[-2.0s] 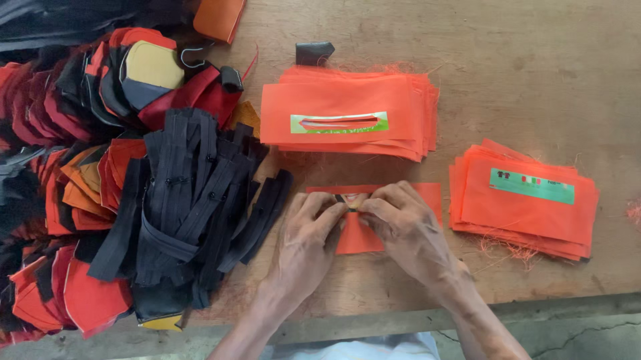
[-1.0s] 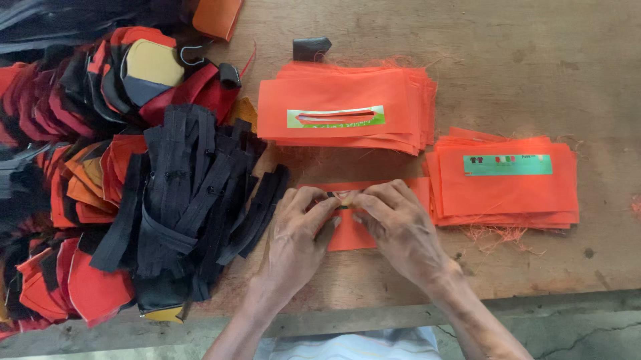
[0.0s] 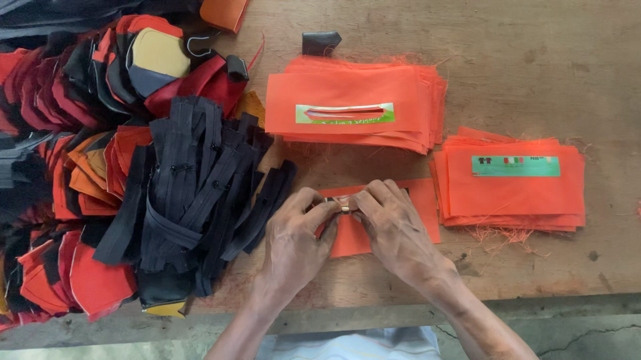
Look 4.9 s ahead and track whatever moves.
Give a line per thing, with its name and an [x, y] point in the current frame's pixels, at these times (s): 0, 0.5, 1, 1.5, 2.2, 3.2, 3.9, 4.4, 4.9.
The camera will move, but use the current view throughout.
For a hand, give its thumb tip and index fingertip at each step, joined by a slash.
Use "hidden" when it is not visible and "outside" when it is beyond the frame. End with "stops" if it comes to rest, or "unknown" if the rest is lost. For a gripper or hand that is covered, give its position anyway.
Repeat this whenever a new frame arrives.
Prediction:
left hand: [335, 219]/[337, 206] [337, 218]/[339, 207] [329, 223]/[338, 213] [346, 217]/[344, 207] [328, 233]/[337, 216] [334, 215]/[331, 199] [330, 257]/[346, 223] [337, 257]/[351, 212] [333, 255]/[349, 211]
right hand: [359, 213]/[351, 203] [354, 219]/[345, 205] [367, 223]/[349, 211] [366, 219]/[352, 202] [366, 229]/[354, 215] [367, 232]/[353, 214] [383, 235]/[365, 213] [386, 231]/[371, 210] [412, 231]/[394, 209]

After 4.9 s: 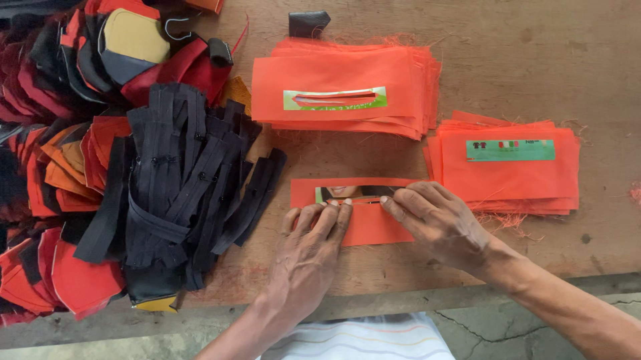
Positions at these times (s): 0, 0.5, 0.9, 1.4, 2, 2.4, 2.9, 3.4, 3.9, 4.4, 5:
orange fabric panel with dark printed strip: [361, 212] [362, 207] [367, 246] [379, 194] [363, 182] [360, 188] [358, 185] [360, 185] [360, 185] [361, 186] [350, 192]
left hand: [327, 246]/[343, 201] [325, 245]/[343, 203] [337, 266]/[354, 241] [343, 244]/[321, 193] [314, 199]/[306, 178] [331, 219]/[332, 203] [331, 217]/[334, 205] [315, 230]/[336, 211] [313, 228]/[335, 210] [314, 233]/[332, 212] [329, 213]/[313, 192]
right hand: [408, 220]/[389, 197] [417, 206]/[404, 193] [359, 213]/[363, 173] [420, 179]/[428, 136] [405, 208]/[418, 188] [353, 218]/[344, 203] [368, 212]/[345, 202] [363, 223]/[351, 207] [363, 225]/[351, 208] [363, 224]/[351, 208] [360, 228]/[346, 211]

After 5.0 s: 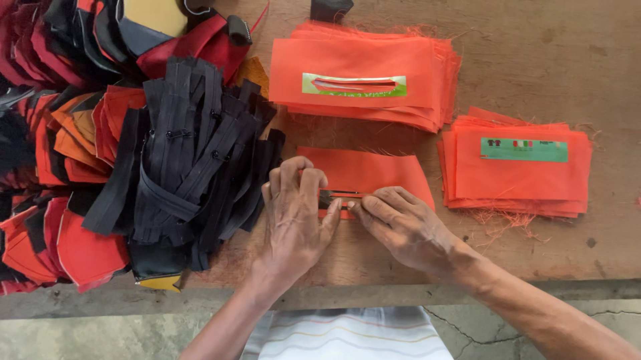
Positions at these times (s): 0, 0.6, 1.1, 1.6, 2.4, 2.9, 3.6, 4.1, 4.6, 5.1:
orange fabric panel with dark printed strip: [361, 184] [361, 185] [361, 184] [354, 184] [352, 154] [343, 156] [383, 152] [397, 160] [402, 169] [391, 168]
left hand: [337, 204]/[324, 182] [330, 207]/[324, 192] [325, 207]/[326, 196] [310, 200]/[313, 188] [379, 201]/[375, 183] [385, 194]/[376, 181] [353, 174]/[337, 154] [343, 166]/[330, 165] [362, 189]/[342, 167] [341, 176]/[330, 163]
right hand: [368, 221]/[355, 203] [401, 226]/[381, 203] [419, 224]/[401, 208] [414, 190]/[420, 175] [409, 187]/[417, 174] [398, 183]/[395, 148] [431, 171]/[443, 144] [440, 174]/[450, 142] [434, 181]/[445, 146] [430, 183]/[444, 145]

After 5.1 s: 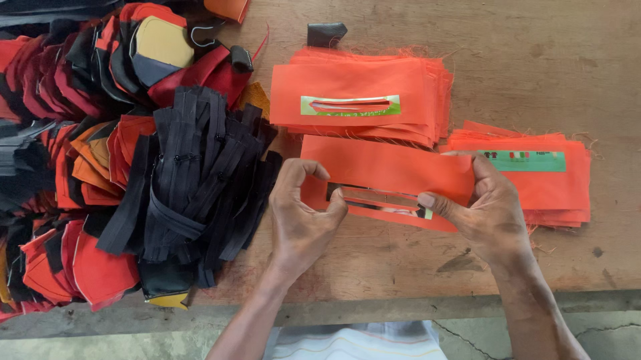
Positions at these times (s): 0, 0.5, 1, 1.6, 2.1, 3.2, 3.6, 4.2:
orange fabric panel with dark printed strip: [386, 183] [388, 177] [357, 180] [312, 191] [310, 193] [328, 186] [325, 181] [389, 185]
left hand: [338, 192]/[326, 180] [342, 186]/[320, 168] [372, 206]/[366, 182] [359, 189]/[362, 178] [353, 186]/[365, 182] [366, 201]/[364, 185] [366, 197]/[362, 184] [355, 200]/[355, 181]
right hand: [423, 196]/[436, 159] [428, 188]/[443, 153] [397, 193]/[409, 151] [373, 192]/[399, 164] [377, 185]/[396, 167] [379, 194]/[390, 155] [375, 198]/[385, 165] [442, 200]/[465, 152]

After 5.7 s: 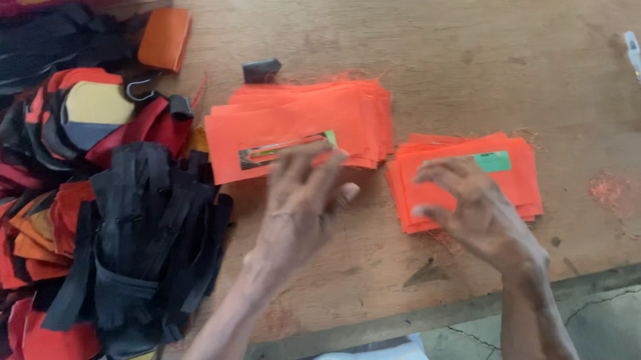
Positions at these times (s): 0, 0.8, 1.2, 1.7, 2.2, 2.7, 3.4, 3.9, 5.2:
orange fabric panel with teal printed strip: [469, 182] [491, 176] [630, 150] [356, 211] [325, 234] [318, 235] [316, 236] [317, 235] [321, 233]
left hand: [352, 189]/[342, 154] [433, 227]/[453, 186] [456, 211]/[441, 168] [323, 228]/[322, 182] [304, 248]/[276, 198] [291, 234]/[288, 224] [292, 237]/[290, 228] [291, 243]/[289, 234] [292, 232]/[283, 218]
right hand: [418, 211]/[420, 179] [460, 177]/[459, 179] [572, 199]/[575, 197] [369, 212]/[370, 202] [326, 224]/[321, 210] [310, 228]/[300, 218] [322, 231]/[307, 225] [324, 236]/[306, 226] [339, 233]/[325, 219]

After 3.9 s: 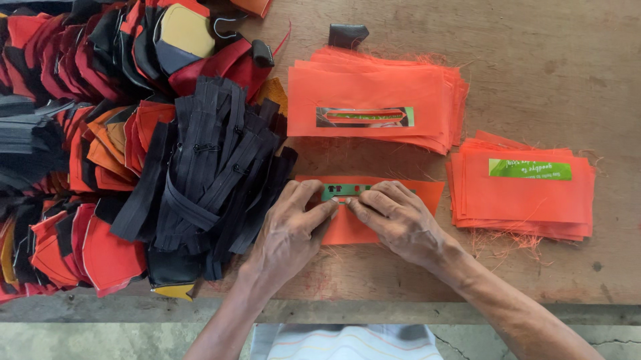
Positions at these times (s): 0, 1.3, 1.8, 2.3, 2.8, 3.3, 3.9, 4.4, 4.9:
orange fabric panel with teal printed strip: [369, 210] [373, 209] [372, 209] [374, 207] [373, 201] [363, 166] [366, 169] [367, 162] [428, 197]
left hand: [333, 214]/[333, 205] [335, 204]/[332, 187] [329, 204]/[330, 187] [331, 200]/[327, 176] [318, 198]/[321, 174] [396, 214]/[375, 173] [395, 200]/[368, 159] [405, 203]/[388, 166] [384, 245]/[385, 200]
right hand: [364, 214]/[351, 200] [380, 213]/[371, 198] [411, 220]/[393, 201] [417, 209]/[428, 187] [415, 200]/[410, 191] [431, 204]/[432, 187] [418, 196]/[427, 173] [420, 194]/[430, 172] [428, 204]/[450, 125]

